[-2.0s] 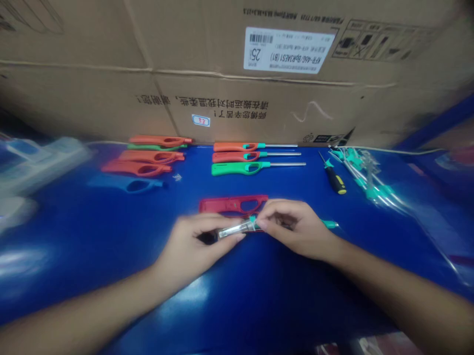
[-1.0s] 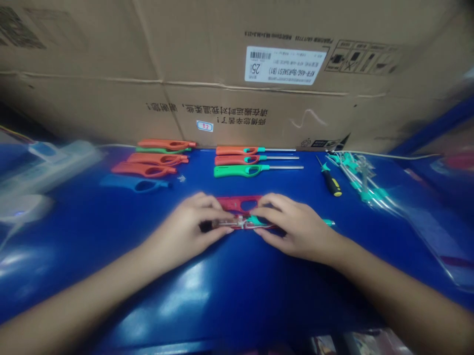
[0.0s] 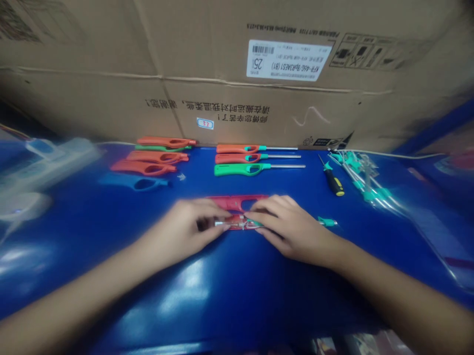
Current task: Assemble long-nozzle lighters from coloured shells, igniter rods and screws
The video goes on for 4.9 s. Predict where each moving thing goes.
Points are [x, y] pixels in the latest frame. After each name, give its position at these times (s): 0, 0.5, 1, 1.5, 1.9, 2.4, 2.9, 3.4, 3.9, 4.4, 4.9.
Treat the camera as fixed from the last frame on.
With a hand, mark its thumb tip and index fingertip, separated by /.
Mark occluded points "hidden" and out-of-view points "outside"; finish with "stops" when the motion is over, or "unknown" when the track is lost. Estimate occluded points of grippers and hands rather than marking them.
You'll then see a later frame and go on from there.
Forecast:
red lighter shell body: [236, 224] [236, 224] [238, 224] [245, 222] stops
left hand: [228, 226]/[236, 220] [228, 226]/[236, 227] [228, 226]/[236, 224] [233, 235]/[249, 223] [230, 237]/[255, 231] [229, 236]/[254, 226] [228, 236]/[254, 227] stops
right hand: [260, 230]/[246, 219] [260, 245]/[240, 226] [259, 243]/[242, 224] [267, 231]/[269, 231] [268, 226]/[267, 230] [270, 224]/[266, 229] [270, 225]/[265, 230] [268, 226]/[266, 231] stops

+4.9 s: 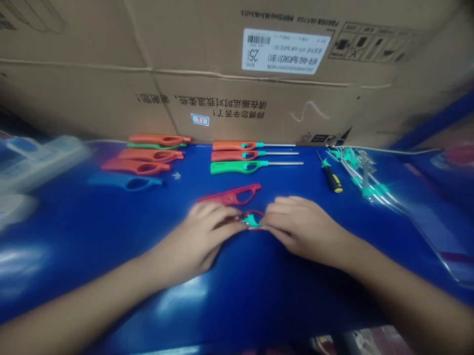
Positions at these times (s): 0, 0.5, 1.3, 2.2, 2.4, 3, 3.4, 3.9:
left hand: [221, 235]/[250, 227] [221, 234]/[250, 227] [224, 232]/[250, 228] [226, 232]/[249, 230] [226, 232]/[249, 230] [229, 229]/[248, 227] [227, 222]/[236, 202] [207, 204]/[218, 195]
right hand: [264, 225]/[265, 232] [263, 228]/[265, 234] [261, 226]/[258, 232] [261, 230]/[260, 235] [260, 230]/[260, 235] [260, 227]/[260, 232] [263, 217]/[265, 222] [273, 201]/[267, 203]

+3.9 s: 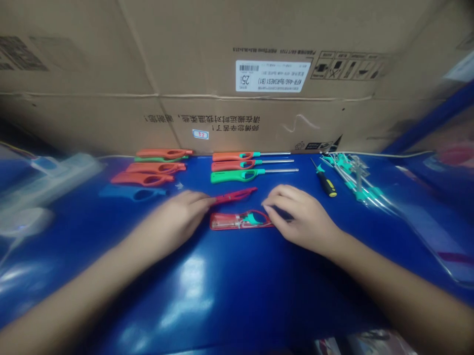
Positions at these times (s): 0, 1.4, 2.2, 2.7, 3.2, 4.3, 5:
red lighter shell half (cover): [230, 197] [237, 220] [240, 219] [240, 216] [240, 212] hidden [236, 230]
red lighter shell body: [238, 221] [237, 226] [240, 226] [240, 220] [239, 214] [236, 220] [236, 232]
left hand: [208, 211]/[218, 203] [223, 228]/[229, 215] [221, 230]/[228, 214] [225, 227]/[226, 219] [224, 222]/[227, 212] [225, 230]/[234, 209] [231, 243]/[235, 229]
right hand: [270, 207]/[264, 209] [255, 227]/[248, 211] [256, 226]/[247, 209] [258, 219]/[255, 216] [260, 214]/[257, 213] [265, 212]/[258, 215] [256, 235]/[249, 225]

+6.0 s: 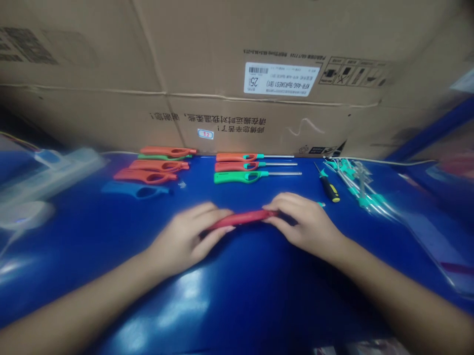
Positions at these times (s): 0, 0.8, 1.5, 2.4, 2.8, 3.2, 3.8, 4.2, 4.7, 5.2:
red lighter shell half (cover): [240, 217] [228, 208] [232, 219] [230, 234] hidden hidden hidden hidden hidden hidden
red lighter shell body: [240, 219] [229, 207] [235, 217] [233, 231] [238, 221] [240, 211] [242, 216] [241, 217] [249, 226] [237, 240]
igniter rod assembly with green trigger: hidden [269, 197] [271, 213] [267, 230] [271, 215] [275, 206] [274, 211] [276, 210] [286, 218] [276, 237]
black and yellow screwdriver: [328, 186] [328, 186] [328, 186] [328, 186] [328, 186] [328, 186] [328, 186] [328, 186] [326, 182] [257, 185]
left hand: [227, 231]/[235, 216] [224, 217]/[229, 208] [229, 230]/[233, 226] [229, 242]/[231, 241] [229, 233]/[238, 210] [226, 219]/[229, 202] [228, 224]/[232, 208] [223, 225]/[229, 203] [232, 232]/[237, 208] [229, 238]/[242, 212]
right hand: [267, 219]/[265, 213] [296, 195]/[292, 189] [272, 216]/[268, 213] [264, 236]/[266, 236] [273, 215]/[270, 214] [274, 209]/[273, 206] [277, 214]/[275, 208] [291, 206]/[286, 195] [322, 187]/[326, 183] [265, 183]/[258, 176]

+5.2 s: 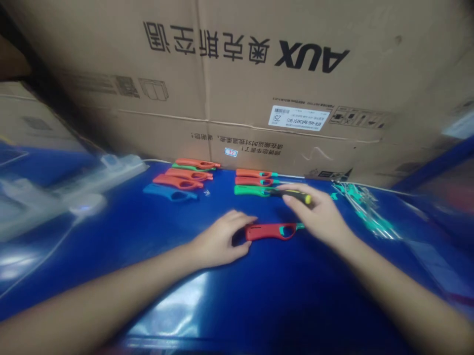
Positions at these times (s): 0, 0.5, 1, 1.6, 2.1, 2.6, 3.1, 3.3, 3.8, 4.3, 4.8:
black and yellow screwdriver: [287, 194] [229, 200] [227, 199] [229, 192] [257, 186] [293, 210] [297, 211] stops
small metal screw: hidden hidden hidden [204, 193] [227, 194] [255, 231] [259, 239] [261, 240] [261, 241] [263, 248] [264, 254]
left hand: [248, 243]/[261, 221] [252, 247]/[265, 233] [252, 248]/[266, 232] [252, 248]/[267, 228] [253, 248]/[264, 229] [261, 259]/[269, 237] [261, 247]/[264, 242] [261, 245]/[262, 247] [262, 245]/[262, 248] [262, 254]/[263, 257] [263, 264]/[266, 264]
right hand: [285, 196]/[278, 191] [233, 204]/[226, 198] [233, 202]/[227, 197] [237, 191]/[231, 189] [273, 175]/[266, 180] [307, 191]/[299, 201] [305, 196]/[300, 206] [303, 195]/[298, 205] [303, 196]/[300, 206] [307, 201]/[300, 215] [290, 236]/[307, 189]

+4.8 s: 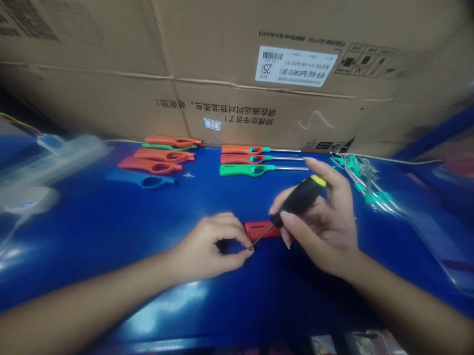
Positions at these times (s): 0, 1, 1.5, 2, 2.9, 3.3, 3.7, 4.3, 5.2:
red lighter shell body: [267, 231] [265, 231] [263, 232] [270, 233] [288, 228] stops
black and yellow screwdriver: [290, 207] [297, 213] [293, 217] [283, 207] [299, 199] [309, 202] [316, 201] [304, 197] [308, 203]
left hand: [252, 253]/[255, 253] [248, 244]/[259, 224] [248, 244]/[260, 226] [254, 248]/[262, 229] [267, 240]/[274, 228] [270, 240]/[279, 227] stops
right hand: [282, 226]/[305, 163] [278, 232]/[317, 191] [277, 233]/[307, 192] [277, 227]/[287, 179] [291, 200]/[274, 177] [296, 211]/[290, 183] [305, 205]/[301, 182] [322, 194]/[296, 172] [311, 211]/[297, 183]

